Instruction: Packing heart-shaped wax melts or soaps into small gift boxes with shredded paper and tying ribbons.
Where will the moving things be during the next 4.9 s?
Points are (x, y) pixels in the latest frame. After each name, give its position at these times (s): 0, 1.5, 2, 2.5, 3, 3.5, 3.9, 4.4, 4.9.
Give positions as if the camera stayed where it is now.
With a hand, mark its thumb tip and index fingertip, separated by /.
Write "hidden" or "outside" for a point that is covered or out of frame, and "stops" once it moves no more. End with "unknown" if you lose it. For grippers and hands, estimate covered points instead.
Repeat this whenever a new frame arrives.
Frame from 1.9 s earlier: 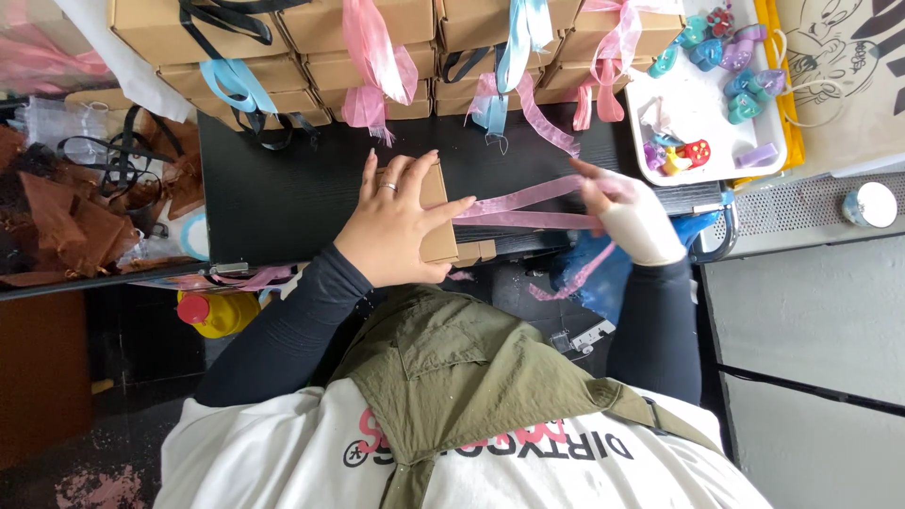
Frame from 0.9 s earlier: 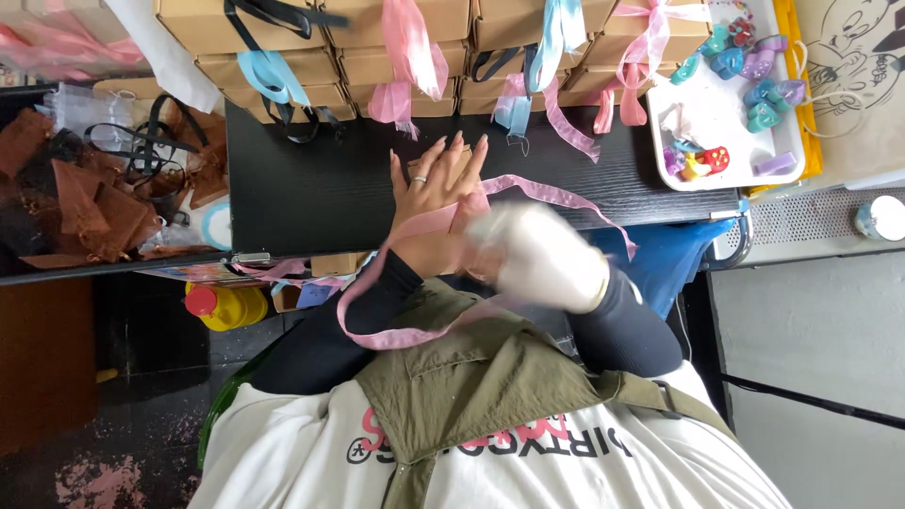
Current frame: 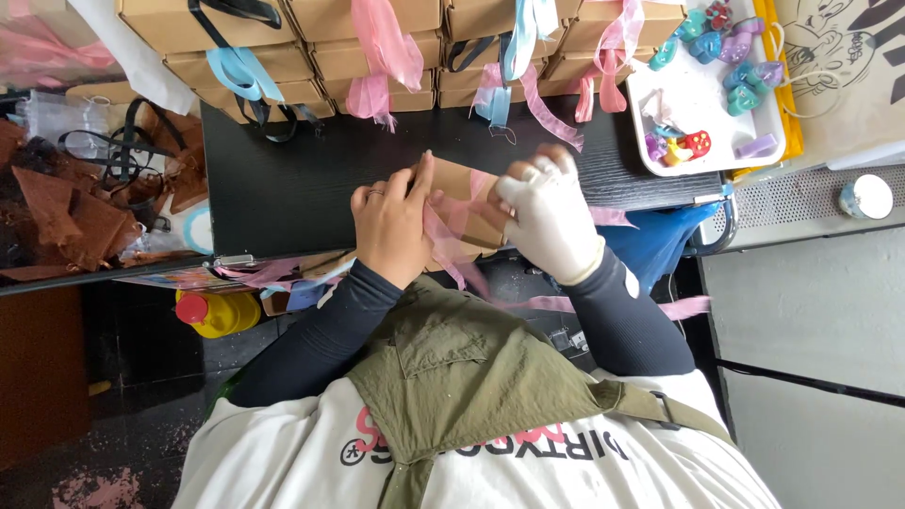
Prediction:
small closed cardboard gift box: (464, 206) (551, 227) (487, 233) (455, 220) (446, 202) stops
sheer pink ribbon: (452, 223) (522, 247) (500, 245) (459, 231) (450, 207) (454, 197) (468, 200) (448, 196) (450, 191)
left hand: (424, 204)/(426, 154) (462, 278)/(470, 278) (428, 264)/(451, 235) (428, 233)/(408, 183) (428, 211)/(392, 162) (431, 205)/(388, 159) (489, 264)/(483, 221) (334, 146)/(329, 123) (456, 204)/(438, 189)
right hand: (479, 211)/(503, 207) (567, 229)/(540, 217) (549, 227)/(526, 226) (502, 239)/(533, 246) (491, 199)/(517, 210) (494, 174)/(504, 186) (492, 175)/(507, 192) (496, 171)/(492, 188) (494, 175)/(491, 193)

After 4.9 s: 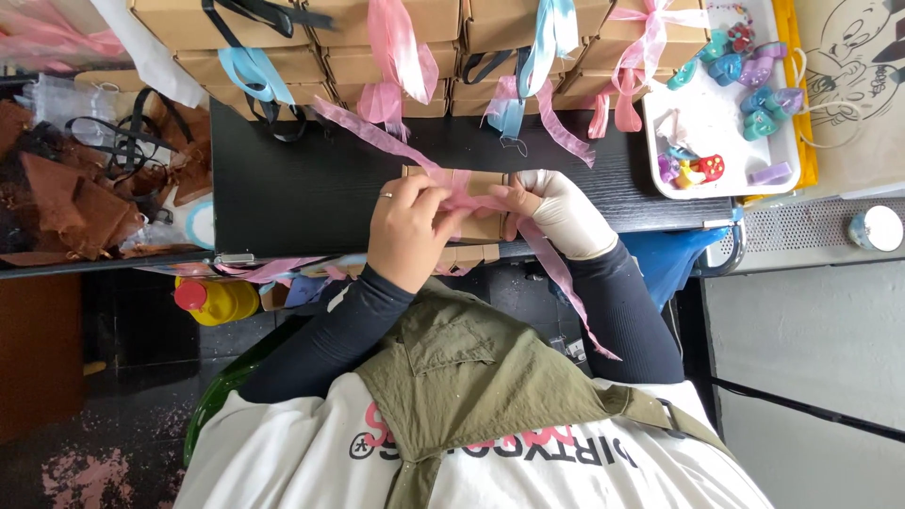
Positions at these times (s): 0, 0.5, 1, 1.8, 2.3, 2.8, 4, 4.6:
small closed cardboard gift box: (455, 205) (467, 220) (467, 208) (463, 220) (459, 212) stops
sheer pink ribbon: (458, 199) (470, 209) (474, 196) (478, 222) (460, 208) (459, 213) (455, 221) (465, 224)
left hand: (463, 212)/(446, 197) (468, 207)/(454, 210) (470, 206)/(457, 210) (488, 235)/(454, 207) (449, 226)/(413, 185) (411, 215)/(392, 230) (454, 229)/(473, 213) (453, 218)/(435, 211)
right hand: (502, 186)/(499, 204) (539, 144)/(566, 148) (476, 236)/(482, 209) (522, 234)/(544, 219) (486, 236)/(499, 222) (494, 213)/(500, 200) (492, 230)/(483, 220) (493, 212)/(509, 194)

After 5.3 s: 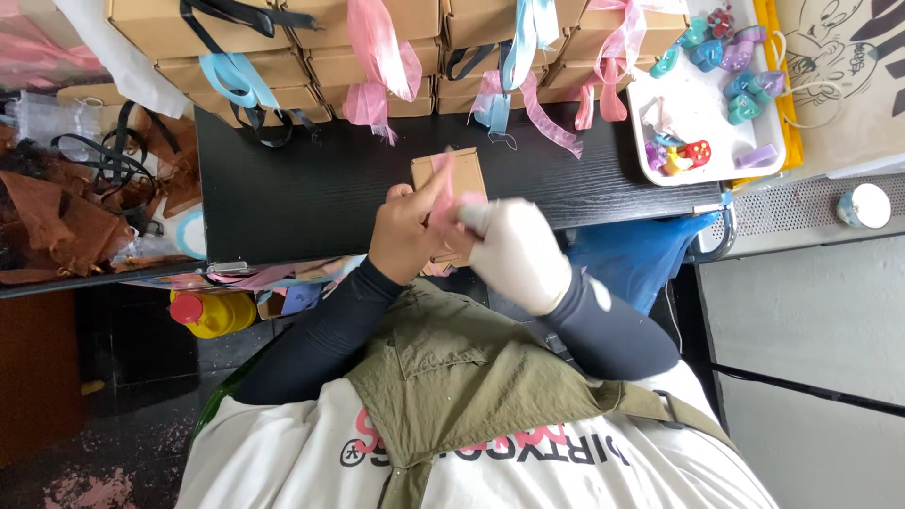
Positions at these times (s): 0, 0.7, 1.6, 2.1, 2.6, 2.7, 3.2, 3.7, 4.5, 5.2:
small closed cardboard gift box: (451, 201) (451, 201) (457, 201) (433, 213) (432, 221) (448, 219) (686, 33) outside hidden hidden
sheer pink ribbon: (447, 209) (458, 221) (459, 212) (456, 221) (431, 223) (449, 218) (715, 27) (646, 61) stops
left hand: (448, 221)/(440, 149) (460, 219)/(465, 216) (403, 217)/(370, 192) (467, 280)/(475, 231) (421, 261)/(416, 231) (421, 258)/(415, 229) (382, 201)/(373, 170) (382, 189)/(376, 171) (380, 204)/(378, 193) (386, 202)/(390, 193)
right hand: (437, 232)/(444, 227) (470, 213)/(485, 204) (503, 191)/(510, 210) (479, 201)/(475, 197) (440, 271)/(438, 198) (463, 259)/(458, 192) (677, 100)/(727, 5) outside (506, 289)/(497, 282) (505, 253)/(512, 259)

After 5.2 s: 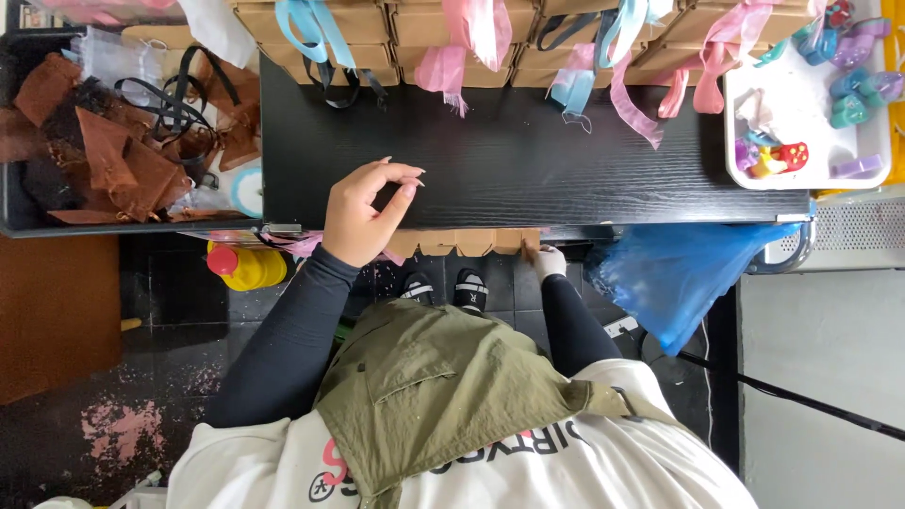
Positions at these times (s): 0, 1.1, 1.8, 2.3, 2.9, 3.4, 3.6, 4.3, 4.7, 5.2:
cardboard box with open hinged lid: hidden (570, 267) (450, 156) (475, 161) stops
blue plastic bag: (676, 276) (676, 276) (669, 264) (645, 265) (663, 261) (655, 255) (661, 256) (664, 257) (649, 253) (674, 251)
clump of dark blue and white shredded paper: hidden hidden hidden hidden hidden hidden hidden (567, 276) (657, 259) (618, 263)
left hand: (411, 183)/(416, 173) (518, 322)/(527, 297) (415, 170)/(416, 140) (475, 281)/(471, 282) (544, 265)/(558, 245) (547, 274)/(565, 250) (546, 273)/(564, 243) (558, 287)/(554, 261) (546, 278)/(539, 263) (550, 277)/(559, 266)
right hand: (524, 245)/(529, 252) (610, 272)/(592, 257) (693, 246)/(712, 260) (600, 247)/(587, 245) (577, 250)/(569, 251) (535, 256)/(536, 246) (545, 268)/(549, 255) (563, 294)/(566, 257) (672, 249)/(672, 243) (633, 260)/(631, 239)

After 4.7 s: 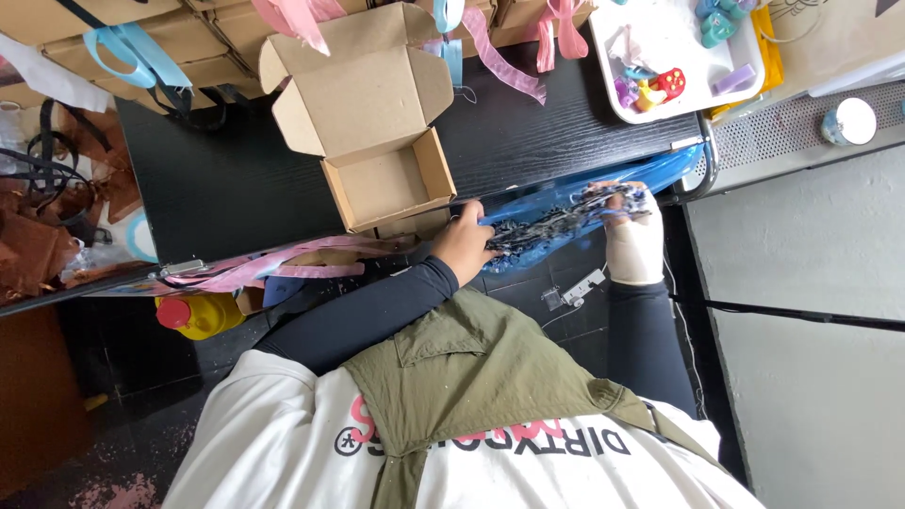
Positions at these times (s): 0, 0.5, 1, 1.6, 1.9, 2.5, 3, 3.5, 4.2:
blue plastic bag: (580, 205) (604, 198) (594, 196) (588, 200) (586, 202) (571, 206) (607, 215) stops
clump of dark blue and white shredded paper: (594, 209) (551, 222) (574, 237) (648, 221) (660, 224) (612, 214) (480, 233) (420, 245) (395, 272)
left hand: (498, 252)/(489, 238) (501, 250)/(508, 237) (498, 235)/(505, 233) (504, 233)/(506, 232) (498, 234)/(502, 230) (489, 238)/(503, 206) (448, 202)/(504, 227) (374, 182)/(394, 168) (326, 193)/(389, 136)
right hand: (606, 196)/(605, 190) (563, 215)/(559, 195) (550, 256)/(563, 213) (625, 222)/(636, 208) (697, 191)/(669, 189) (661, 206)/(625, 170) (482, 228)/(508, 205) (455, 274)/(448, 260) (402, 300)/(380, 241)

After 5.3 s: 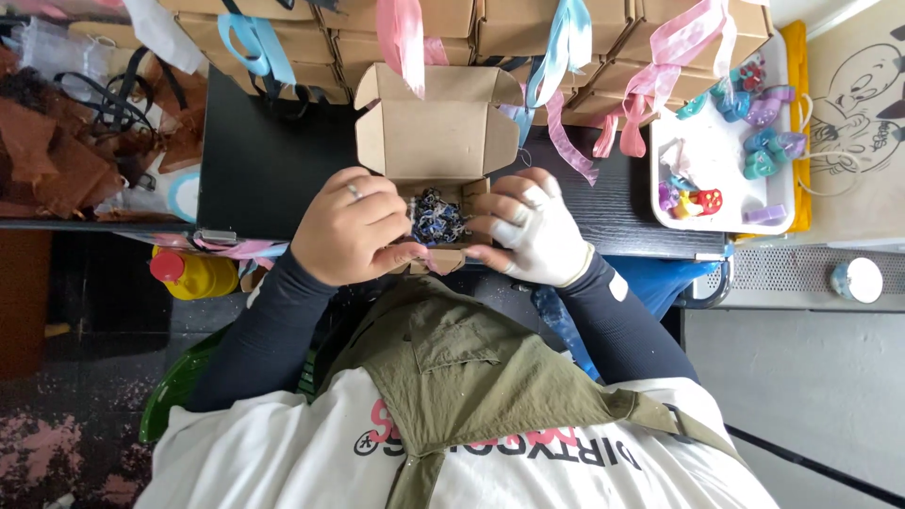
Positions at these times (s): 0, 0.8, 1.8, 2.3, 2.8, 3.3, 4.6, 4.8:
cardboard box with open hinged lid: (436, 185) (444, 181) (447, 183) (451, 186) (453, 186) (454, 190) (455, 198) (455, 198)
clump of dark blue and white shredded paper: (436, 218) (443, 208) (447, 208) (448, 209) (455, 211) (446, 214) (450, 222) (454, 221)
left hand: (431, 252)/(398, 232) (431, 246)/(418, 200) (440, 255)/(418, 224) (441, 249)/(418, 221) (429, 253)/(416, 224) (432, 252)/(421, 228) (431, 262)/(422, 247) (432, 261)/(426, 247)
right hand: (471, 250)/(472, 223) (452, 269)/(455, 202) (456, 269)/(471, 226) (447, 268)/(464, 219) (473, 252)/(496, 217) (449, 275)/(460, 224) (481, 216)/(491, 210) (469, 259)/(488, 221)

